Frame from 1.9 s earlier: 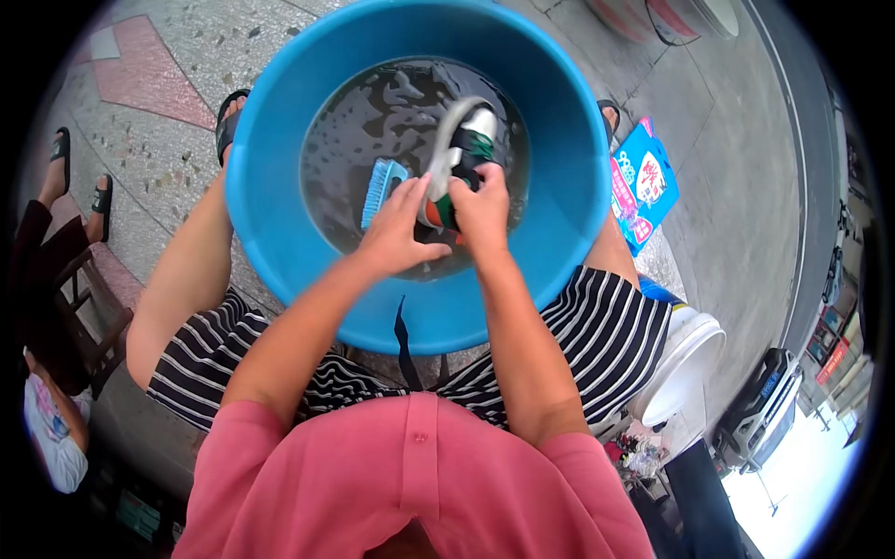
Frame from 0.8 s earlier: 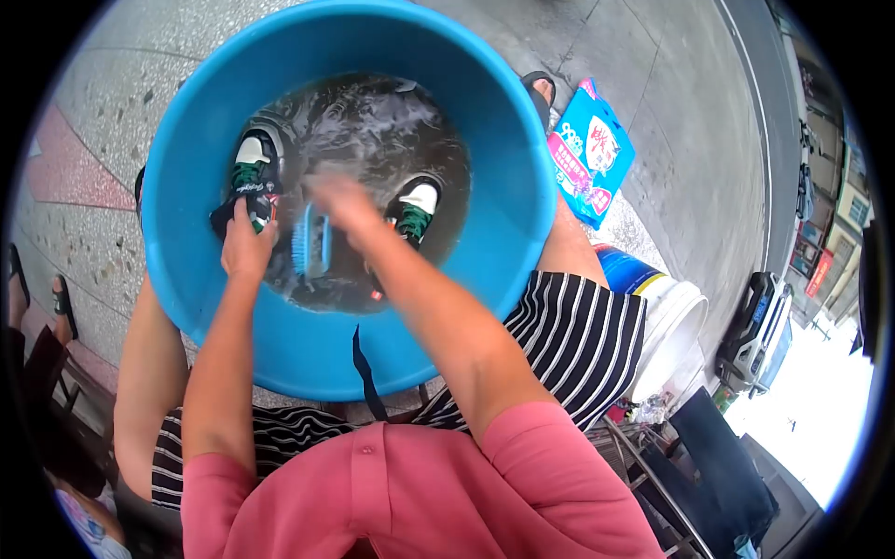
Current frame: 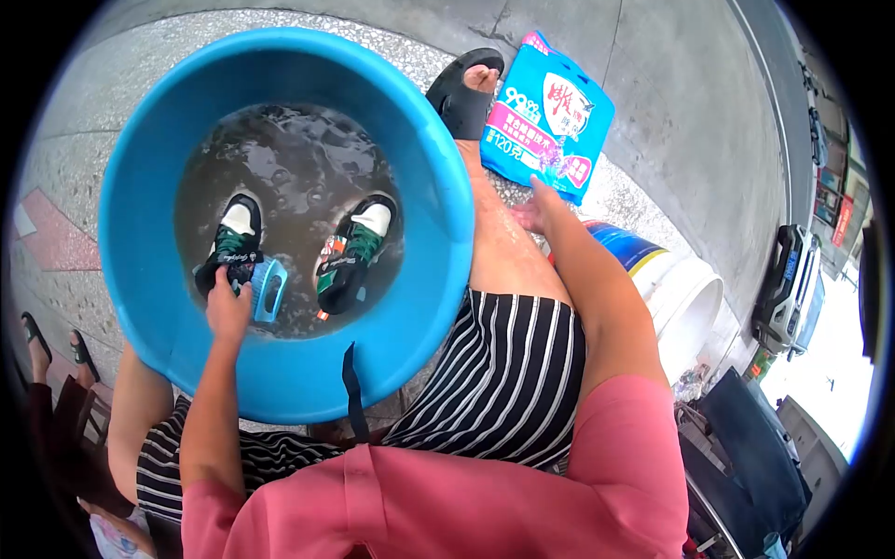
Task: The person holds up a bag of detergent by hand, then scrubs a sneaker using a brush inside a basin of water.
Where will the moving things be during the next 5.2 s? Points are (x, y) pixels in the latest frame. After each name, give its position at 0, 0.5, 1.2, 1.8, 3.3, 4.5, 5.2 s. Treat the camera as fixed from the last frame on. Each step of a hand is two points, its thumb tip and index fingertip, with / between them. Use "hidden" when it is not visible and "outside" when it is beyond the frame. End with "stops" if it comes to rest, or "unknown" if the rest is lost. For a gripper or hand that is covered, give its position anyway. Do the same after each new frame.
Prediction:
black and white sneaker with green laces: (234, 246) (234, 243) (233, 281) hidden hidden (208, 356) (208, 356)
blue detergent bag: (548, 120) (552, 110) (632, 92) (302, 400) (251, 523) (280, 548) (307, 548)
left hand: (245, 286)/(225, 267) (245, 283)/(225, 265) (220, 287)/(198, 259) (241, 541)/(201, 478) outside/(146, 517) (171, 531)/(153, 486) (199, 482)/(210, 466)
right hand: (533, 177)/(528, 199) (543, 174)/(540, 173) (619, 168)/(619, 166) (423, 413)/(424, 369) (425, 471)/(412, 410) (435, 494)/(461, 452) (442, 517)/(479, 500)

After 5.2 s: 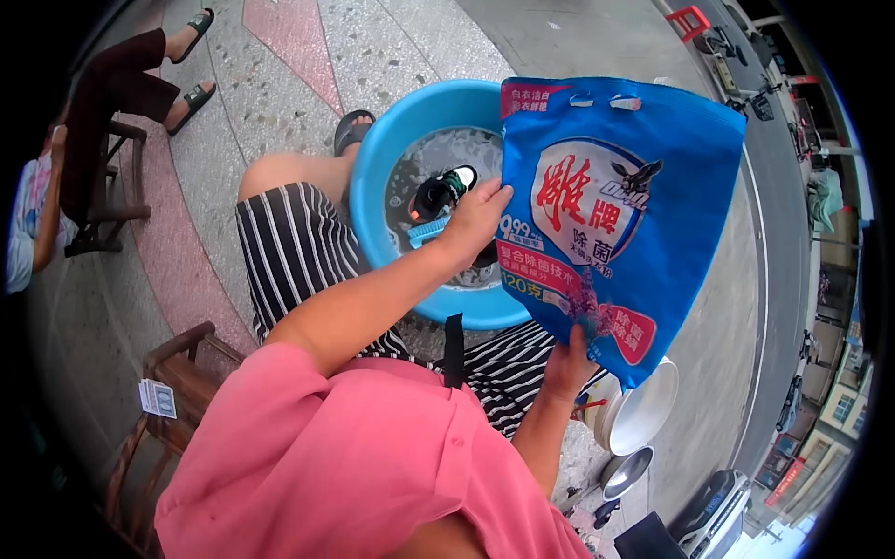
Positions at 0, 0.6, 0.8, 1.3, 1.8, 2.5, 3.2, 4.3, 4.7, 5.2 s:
black and white sneaker with green laces: (443, 193) (443, 193) (452, 187) (452, 180) (470, 172) (445, 173) (456, 198) (448, 208) stops
blue detergent bag: (607, 221) (632, 228) (632, 237) (632, 239) (631, 241) (627, 242) (566, 231) (560, 224) (560, 224) (580, 226)
left hand: (510, 190)/(522, 194) (455, 216)/(449, 215) (440, 197)/(435, 207) (448, 186)/(444, 193) (437, 173)/(446, 173) (419, 172)/(437, 176) (456, 201)/(458, 202) (454, 209)/(457, 210) (452, 206)/(455, 208) (446, 207)/(448, 209)
right hand: (570, 326)/(602, 307) (593, 321)/(618, 307) (586, 327)/(616, 316) unknown

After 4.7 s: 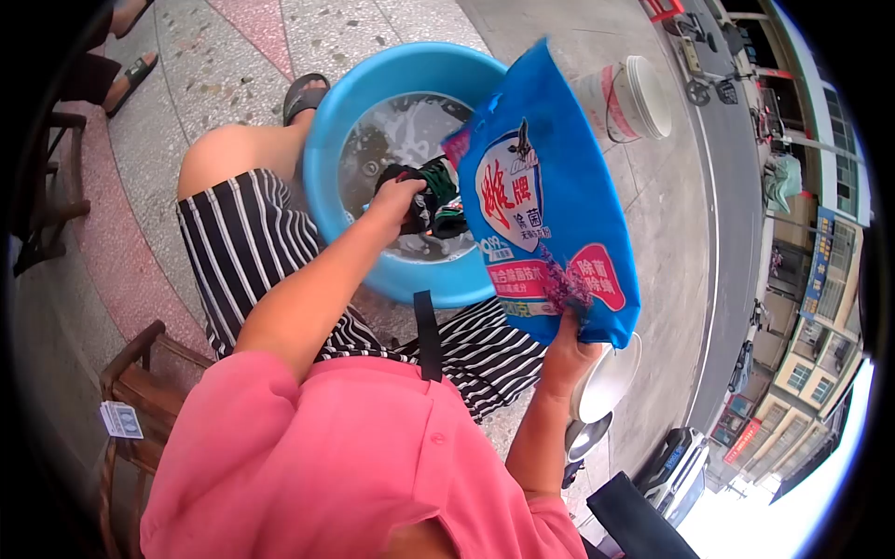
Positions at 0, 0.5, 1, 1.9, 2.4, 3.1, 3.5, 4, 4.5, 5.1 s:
black and white sneaker with green laces: (427, 191) (431, 189) (428, 196) (432, 193) (431, 196) (421, 181) (402, 163) (436, 172) (453, 181) (454, 198)
blue detergent bag: (543, 205) (562, 208) (558, 214) (611, 237) (644, 274) (591, 323) (554, 288) (582, 258) stops
left hand: (425, 183)/(427, 184) (418, 183)/(418, 185) (414, 181)/(420, 186) (411, 183)/(418, 186) (412, 185)/(420, 190) (399, 174)/(409, 179) (380, 154)/(389, 162) (405, 156)/(423, 162) (408, 156)/(456, 174) (426, 201)/(439, 201)
right hand: (573, 315)/(587, 300) (569, 314)/(584, 300) (584, 315)/(590, 304) (600, 337)/(613, 320) (604, 318)/(604, 304) (563, 355)/(559, 344) (529, 336)/(523, 326) (555, 364)/(555, 360) (423, 256)/(455, 219) (450, 220)/(451, 204)

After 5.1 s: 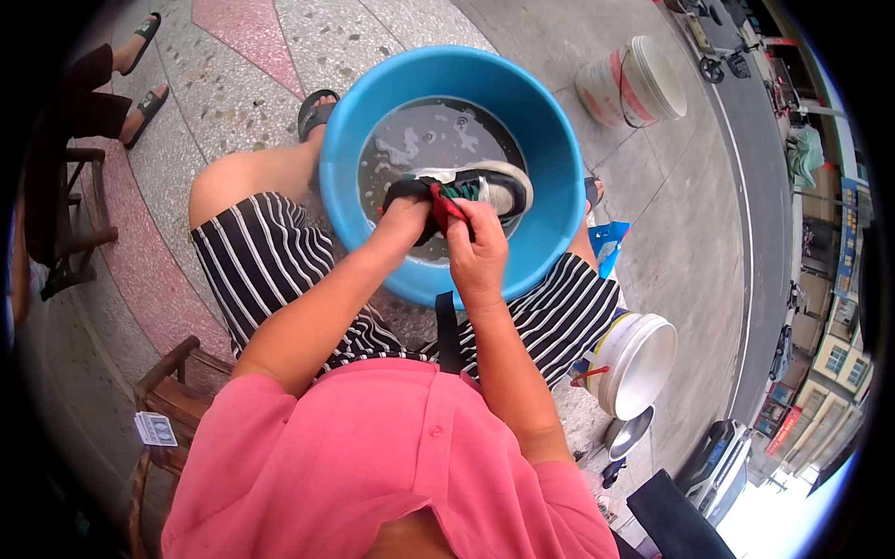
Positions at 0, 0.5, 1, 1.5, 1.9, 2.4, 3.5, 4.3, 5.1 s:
black and white sneaker with green laces: (461, 197) (469, 210) (454, 206) (390, 151) (397, 160) (405, 163) (413, 190) (409, 197) (413, 190)
light blue scrub brush: (419, 217) (419, 217) (419, 217) (419, 217) (424, 214) (461, 224) (460, 251) (447, 174) (486, 155)
left hand: (436, 203)/(450, 202) (450, 211)/(456, 217) (433, 189)/(454, 190) (362, 155)/(378, 150) (365, 163)/(384, 160) (392, 156)/(414, 151) (400, 176)/(422, 171) (407, 185)/(424, 182) (402, 180)/(423, 177)
right hand: (457, 219)/(455, 203) (455, 242)/(455, 222) (516, 168)/(507, 159) (435, 228)/(435, 237) (436, 206)/(430, 211) (472, 210)/(471, 217) (455, 247)/(465, 253) (433, 191)/(465, 170) (464, 168)/(499, 151)

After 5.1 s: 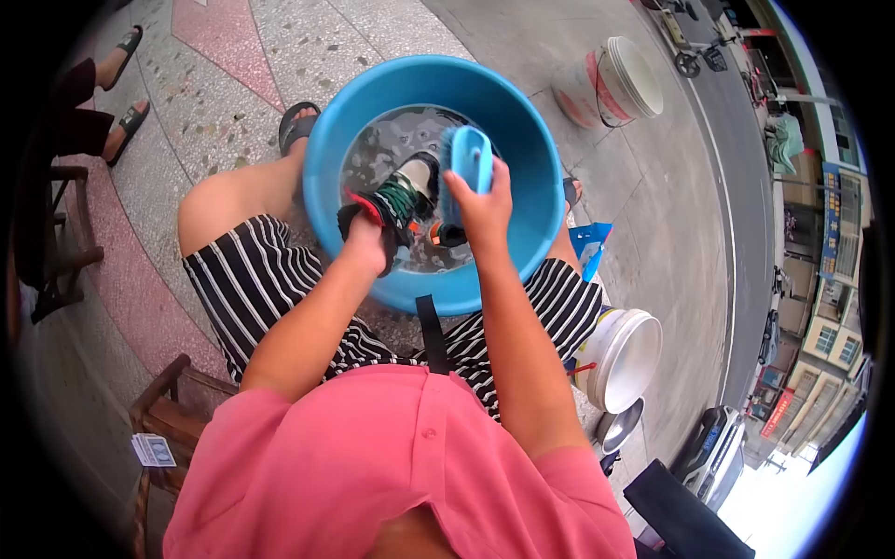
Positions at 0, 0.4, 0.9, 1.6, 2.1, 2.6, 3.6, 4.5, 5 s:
black and white sneaker with green laces: (397, 201) (388, 193) (385, 191) (413, 214) (407, 224) (399, 224) (407, 216) (386, 229) (379, 230)
light blue scrub brush: (468, 165) (445, 246) (430, 251) (500, 198) (478, 196) (476, 189) (513, 190) (463, 205) (428, 196)
left hand: (387, 191)/(406, 188) (372, 182)/(395, 178) (370, 179)/(388, 175) (420, 215)/(422, 211) (425, 239)/(427, 232) (417, 243)/(418, 233) (413, 242)/(414, 233) (393, 245)/(394, 242) (392, 237)/(389, 234)
right hand: (447, 179)/(481, 160) (430, 256)/(454, 236) (416, 261)/(439, 241) (483, 201)/(509, 189) (467, 211)/(490, 194) (465, 208)/(492, 190) (503, 199)/(527, 190) (455, 231)/(479, 214) (427, 231)/(449, 201)

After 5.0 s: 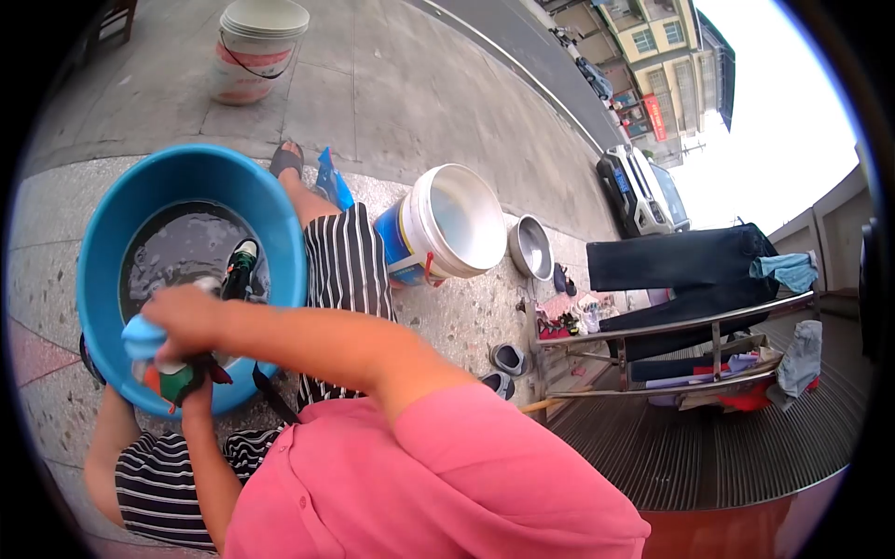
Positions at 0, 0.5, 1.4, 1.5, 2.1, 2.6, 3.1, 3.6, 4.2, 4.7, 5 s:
black and white sneaker with green laces: (182, 366) (167, 350) (157, 344) (164, 341) (142, 351) (161, 346) (139, 349) (157, 352) (165, 362) (152, 346) (173, 343)
light blue scrub brush: (144, 337) (198, 288) (202, 270) (183, 243) (192, 303) (137, 277) (184, 327) (125, 279) (122, 281) (204, 313) (169, 278)
left hand: (191, 360)/(190, 359) (174, 357)/(185, 364) (167, 352)/(162, 344) (172, 357)/(163, 344) (131, 360)/(133, 333) (148, 361)/(154, 346) (125, 365)/(127, 337) (130, 362)/(140, 333) (134, 354)/(146, 324) (138, 359)/(142, 329) (158, 348)/(165, 330)
right hand: (169, 356)/(160, 318) (195, 302)/(203, 276) (194, 285)/(202, 250) (177, 265)/(187, 229) (187, 320)/(192, 290) (145, 295)/(147, 251) (182, 348)/(185, 311) (132, 313)/(135, 265) (125, 304)/(132, 261) (198, 326)/(203, 293) (170, 303)/(177, 267)

